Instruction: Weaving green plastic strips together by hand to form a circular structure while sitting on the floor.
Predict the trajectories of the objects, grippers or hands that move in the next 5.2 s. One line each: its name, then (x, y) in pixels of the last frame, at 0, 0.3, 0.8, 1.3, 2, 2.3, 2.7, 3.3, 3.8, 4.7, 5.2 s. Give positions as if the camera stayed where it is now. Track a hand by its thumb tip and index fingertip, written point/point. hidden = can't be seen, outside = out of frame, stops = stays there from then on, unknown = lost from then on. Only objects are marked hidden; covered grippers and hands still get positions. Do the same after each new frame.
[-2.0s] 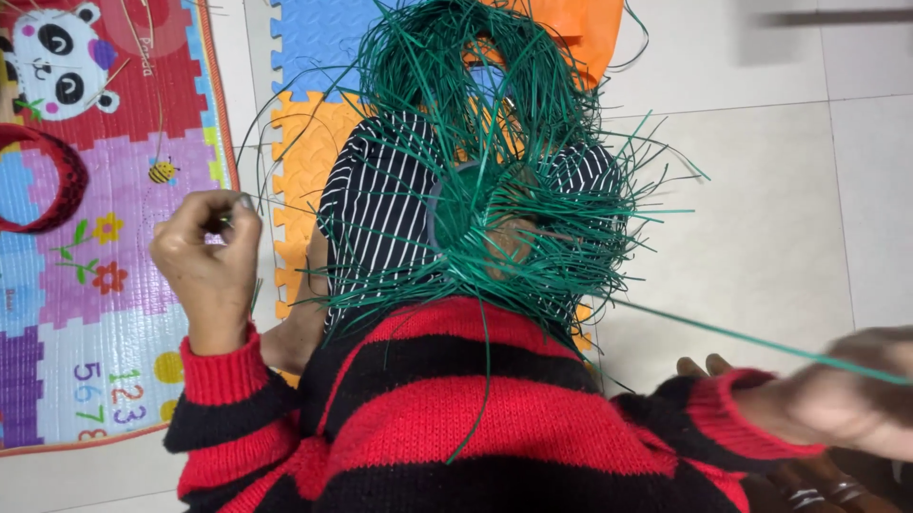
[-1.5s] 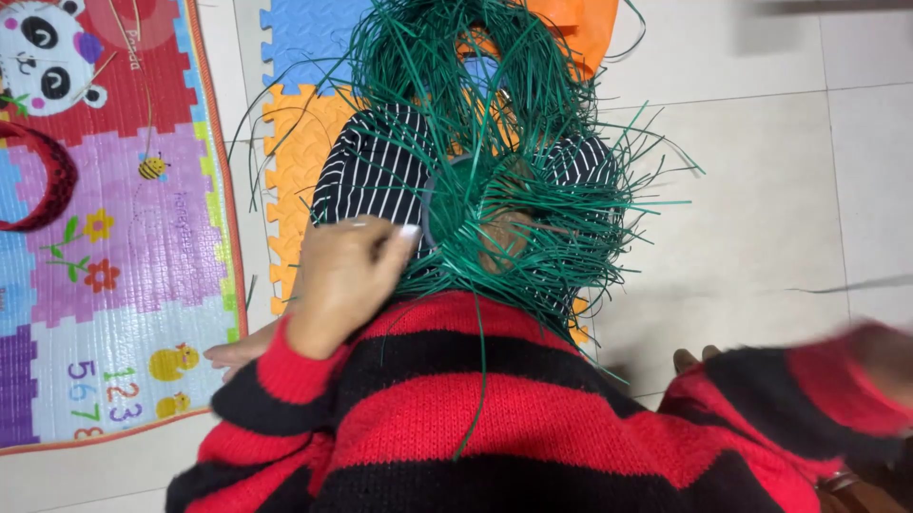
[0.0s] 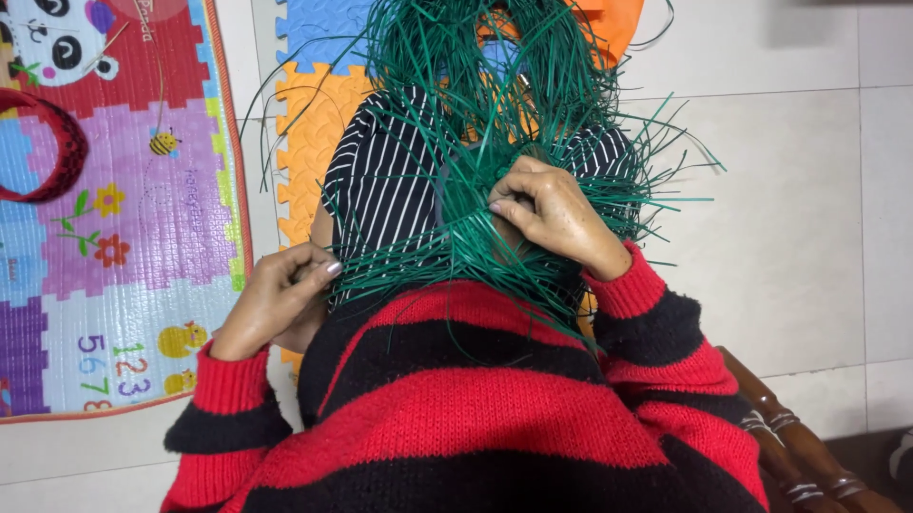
circular green weaving on a round form: (489, 211) (486, 212) (488, 212) (484, 213) (471, 221) (478, 217) (487, 212) stops
left hand: (331, 271)/(339, 272) (309, 276)/(314, 279) (307, 269)/(312, 267) (424, 244)/(413, 247) (377, 249)/(379, 256) (384, 248)/(383, 248) (449, 231)/(449, 230) (450, 223)/(446, 231) (462, 220)/(455, 236) (466, 222)/(463, 235) (465, 219)/(462, 232)
right hand: (496, 209)/(496, 205) (495, 211)/(496, 204) (494, 209)/(499, 204) (493, 211)/(501, 208) (489, 210)/(495, 208) (493, 213)/(497, 208) (493, 213)/(496, 210) (486, 222)/(492, 216) (489, 212)/(490, 211) (488, 216)/(487, 219) (497, 236)/(498, 220)

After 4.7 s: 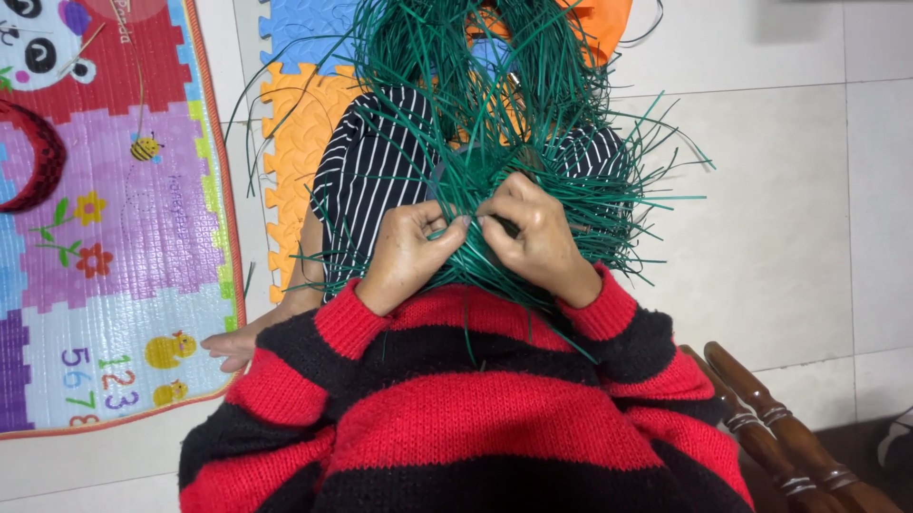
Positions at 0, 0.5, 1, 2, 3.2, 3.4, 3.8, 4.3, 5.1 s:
left hand: (460, 222)/(457, 236) (458, 219)/(456, 233) (460, 221)/(457, 232) (460, 218)/(450, 230) (431, 231)/(438, 229) (431, 231)/(441, 227) (436, 233)/(447, 227) (436, 233)/(444, 228) (443, 229)/(444, 223)
right hand: (481, 217)/(481, 219) (491, 236)/(491, 221) (474, 216)/(480, 222) (717, 403)/(726, 395) (481, 239)/(469, 211) (472, 239)/(464, 211) (457, 211)/(460, 210) (461, 232)/(454, 210) (449, 213)/(467, 210)

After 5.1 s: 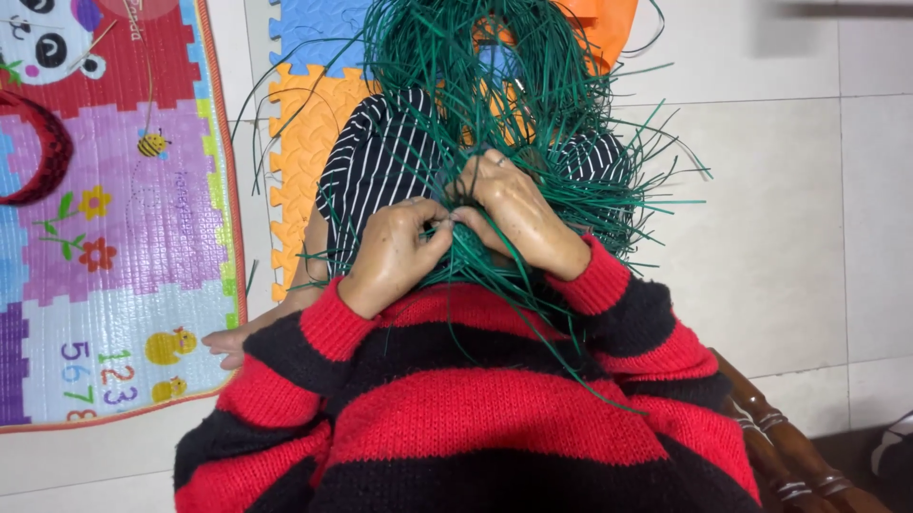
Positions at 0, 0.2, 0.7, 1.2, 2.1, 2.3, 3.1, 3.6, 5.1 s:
left hand: (446, 226)/(447, 221) (439, 227)/(448, 222) (454, 224)/(449, 220) (448, 224)/(448, 226) (459, 226)/(451, 222) (455, 222)/(448, 224) (459, 224)/(450, 227) (457, 216)/(453, 232) (475, 217)/(460, 231)
right hand: (452, 210)/(470, 208) (457, 223)/(463, 220) (447, 203)/(449, 199) (468, 218)/(481, 215) (461, 200)/(458, 200) (460, 210)/(470, 199) (466, 200)/(466, 199) (476, 224)/(474, 226) (493, 210)/(503, 211)

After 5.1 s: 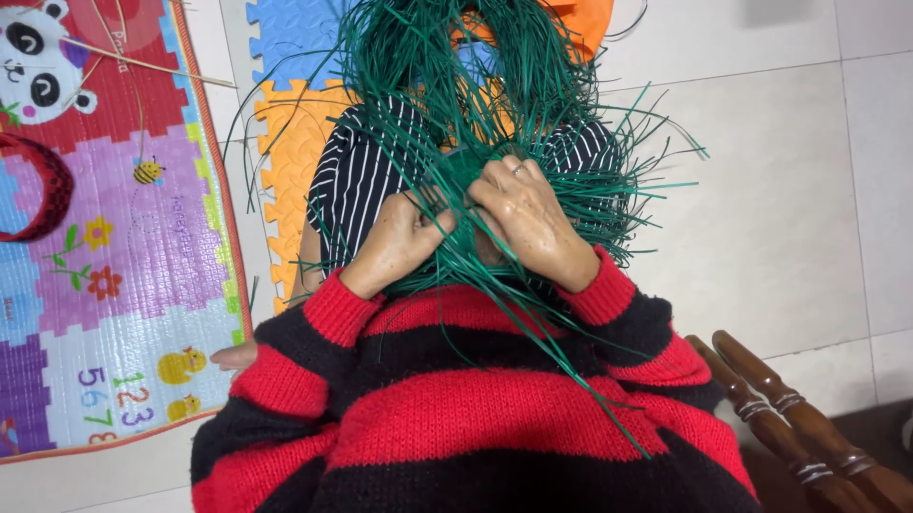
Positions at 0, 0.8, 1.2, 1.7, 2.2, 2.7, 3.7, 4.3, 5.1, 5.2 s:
bundle of loose green plastic strips: (466, 37) (466, 37) (466, 37) (466, 37) (466, 37) (466, 37) (466, 37) (466, 37) outside outside
left hand: (454, 215)/(441, 231) (443, 208)/(447, 208) (449, 214)/(442, 224) (445, 205)/(443, 214) (440, 208)/(440, 217) (449, 207)/(450, 206) (412, 171)/(423, 194) (274, 84)/(289, 88) (444, 47)/(439, 1) (442, 59)/(437, 9)
right hand: (471, 207)/(481, 207) (462, 228)/(479, 229) (525, 269)/(522, 256) (626, 264)/(629, 283) (724, 259)/(719, 264) (712, 215)/(724, 207) (499, 316)/(494, 317) (586, 58)/(578, 68) (438, 21)/outside (434, 26)/outside

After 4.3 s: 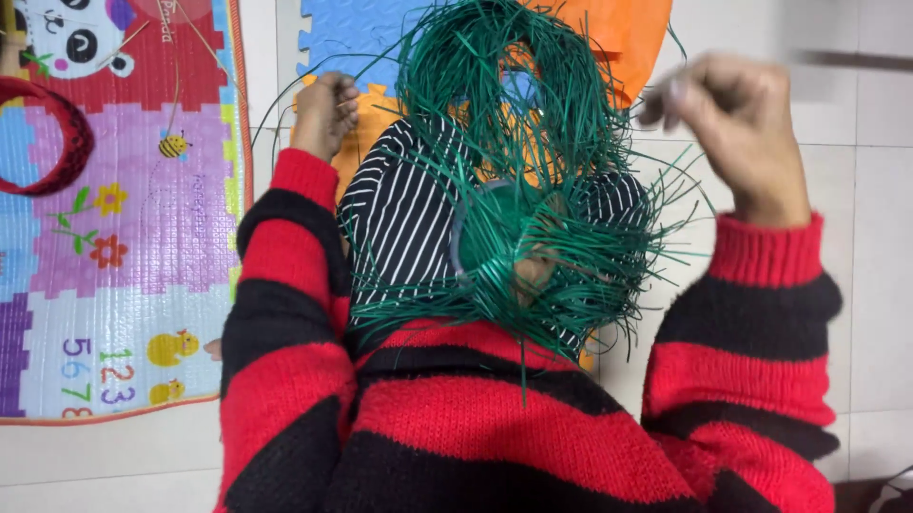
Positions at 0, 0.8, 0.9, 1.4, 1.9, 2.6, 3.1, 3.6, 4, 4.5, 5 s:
bundle of loose green plastic strips: (509, 66) (529, 12) (530, 10) (530, 2) (527, 5) (528, 8) (524, 20) (521, 28) (507, 29) (482, 55) (482, 52)
single green plastic strip: hidden hidden hidden hidden hidden hidden (462, 48) outside outside outside outside
left hand: (336, 77)/(350, 84) (511, 68)/(513, 23) (507, 79)/(510, 30) (491, 64)/(496, 32) (491, 64)/(499, 28) (492, 58)/outside (473, 55)/(474, 10) outside outside outside (408, 3)/outside
right hand: (669, 104)/(658, 112) (512, 43)/(523, 19) (508, 47)/(528, 0) (525, 54)/(541, 31) (535, 48)/(548, 27) (545, 42)/(554, 18) (561, 43)/(569, 21) (570, 42)/(579, 20) (571, 45)/(580, 21) (535, 40)/(541, 25) (480, 54)/outside

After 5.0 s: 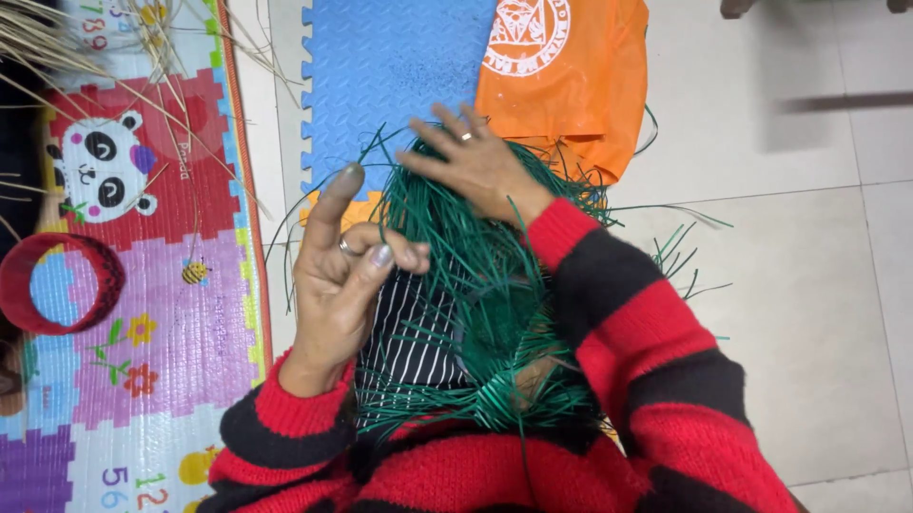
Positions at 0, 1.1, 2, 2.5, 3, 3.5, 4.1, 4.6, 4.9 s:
bundle of loose green plastic strips: (468, 192) (483, 275) stops
single green plastic strip: (382, 228) (478, 360) outside outside outside (533, 494) (286, 428) (492, 406) (496, 405)
left hand: (380, 250)/(340, 171) (453, 359)/(464, 295) outside unknown
right hand: (466, 196)/(414, 156) (501, 370)/(487, 333) (523, 491)/(527, 507) (534, 505)/outside outside (497, 434)/(471, 422) (536, 391)/(525, 385) (497, 411)/(502, 409) (495, 404)/(512, 412)

